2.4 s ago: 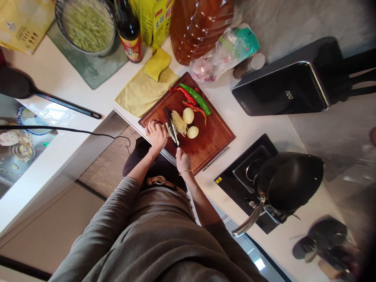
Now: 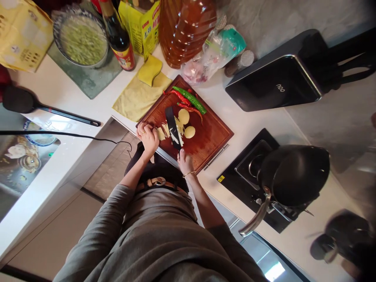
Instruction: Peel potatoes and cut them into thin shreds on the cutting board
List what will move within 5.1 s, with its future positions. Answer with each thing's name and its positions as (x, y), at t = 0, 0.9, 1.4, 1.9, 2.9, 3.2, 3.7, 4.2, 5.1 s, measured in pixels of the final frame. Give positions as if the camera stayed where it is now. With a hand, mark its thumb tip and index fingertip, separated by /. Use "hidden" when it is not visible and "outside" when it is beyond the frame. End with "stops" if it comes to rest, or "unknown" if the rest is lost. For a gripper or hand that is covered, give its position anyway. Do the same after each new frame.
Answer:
black kitchen knife: hidden (171, 128) (170, 126) (169, 128) (167, 128) (163, 131) (164, 128) (162, 128) (161, 130)
left hand: (155, 129)/(153, 127) (164, 130)/(158, 127) (166, 129)/(160, 125) (154, 132)/(153, 131) (157, 132)/(155, 129) (157, 132)/(155, 129) (156, 132)/(155, 129) (156, 132)/(155, 129) (157, 134)/(154, 132)

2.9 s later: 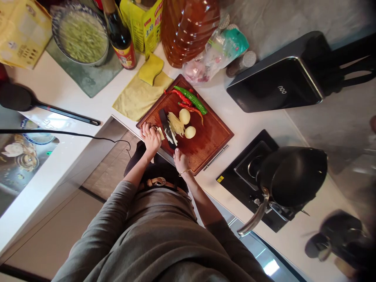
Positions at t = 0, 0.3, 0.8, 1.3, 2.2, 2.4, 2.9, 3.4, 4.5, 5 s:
black kitchen knife: (167, 128) (164, 131) (165, 128) (163, 128) (162, 130) (160, 131) (163, 128) (159, 128) (159, 128) (171, 127)
right hand: (176, 149)/(171, 157) (172, 150)/(169, 155) (174, 148)/(169, 156) (172, 147)/(167, 154) (171, 150)/(168, 156) (169, 149)/(169, 153) (172, 148)/(168, 154) (169, 147)/(167, 152) (169, 146)/(165, 152) (181, 148)/(174, 157)

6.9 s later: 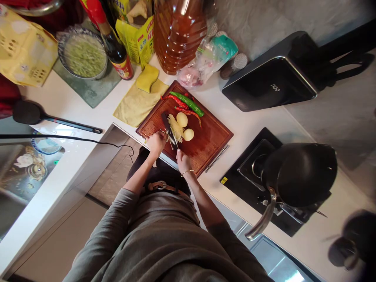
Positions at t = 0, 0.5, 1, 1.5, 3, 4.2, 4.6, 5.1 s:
black kitchen knife: (169, 130) (169, 129) (169, 131) (169, 129) (164, 133) (168, 131) (180, 125) (180, 124)
left hand: (165, 135)/(164, 137) (165, 134)/(164, 137) (161, 138)/(161, 140) (161, 138)/(161, 139) (160, 138)/(161, 140) (159, 136)/(159, 134) (178, 149)/(180, 135) (166, 140)/(165, 130)
right hand: (178, 149)/(174, 156) (176, 147)/(174, 154) (179, 150)/(174, 158) (178, 147)/(172, 156) (173, 151)/(171, 159) (178, 148)/(173, 160) (189, 143)/(181, 156) (190, 144)/(184, 155)

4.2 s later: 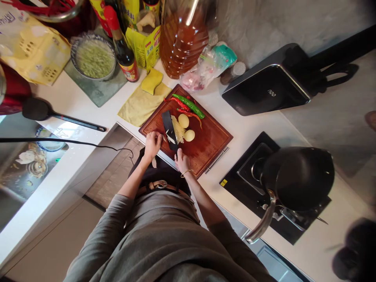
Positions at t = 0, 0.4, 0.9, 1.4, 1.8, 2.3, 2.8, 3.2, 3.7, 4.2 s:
black kitchen knife: (170, 130) (182, 124) (182, 123) (184, 119) (170, 133) (173, 141) (168, 149) (169, 147) (174, 141) (179, 131)
pile of potato shreds: (177, 130) (177, 130) (177, 130) (177, 130) (177, 130) (177, 130) (180, 134) (178, 136) (179, 133) (185, 126)
peeled potato piece: (183, 121) (183, 121) (183, 121) (183, 121) (183, 121) (183, 121) (183, 121) (183, 121) (190, 115) (155, 127)
left hand: (161, 135)/(161, 134) (179, 148)/(181, 134) (168, 139)/(167, 129) (168, 140)/(169, 138) (174, 141)/(164, 139) (178, 142)/(168, 141) (181, 133)/(175, 134) (186, 122)/(188, 113) (189, 120)/(192, 109) (162, 126)/(153, 122)
right hand: (179, 147)/(174, 159) (191, 142)/(183, 154) (192, 143)/(185, 154) (192, 140)/(183, 151) (181, 149)/(185, 150) (182, 152)/(187, 151) (178, 160)/(181, 159) (180, 159)/(180, 159) (178, 152)/(176, 159) (190, 148)/(188, 156)

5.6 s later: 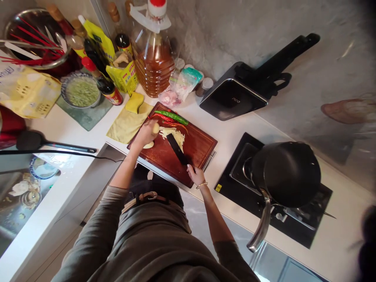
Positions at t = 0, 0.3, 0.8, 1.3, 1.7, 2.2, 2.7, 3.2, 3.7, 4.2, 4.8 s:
black kitchen knife: (176, 148) (188, 149) (186, 150) (175, 156) (174, 154) (175, 155) (180, 153) (187, 151) (169, 155) (167, 162) (165, 155)
peeled potato piece: (148, 145) (148, 145) (148, 145) (148, 145) (148, 145) (148, 145) (148, 145) (146, 143) (156, 153) (158, 155) (158, 155)
left hand: (157, 134)/(159, 121) (154, 135)/(154, 123) (169, 149)/(174, 145) (165, 162)/(168, 154) (165, 160)/(169, 152) (165, 160)/(170, 152) (165, 160)/(169, 152) (162, 150)/(162, 140) (158, 154)/(151, 153) (160, 154)/(157, 160) (162, 153)/(157, 159)
right hand: (189, 165)/(188, 172) (198, 167)/(194, 174) (195, 169)/(191, 177) (188, 174)/(187, 180) (186, 174)/(187, 180) (187, 174)/(187, 179) (190, 171)/(187, 177) (196, 173)/(192, 179) (179, 173)/(177, 177) (183, 176)/(184, 181) (178, 169)/(179, 173)

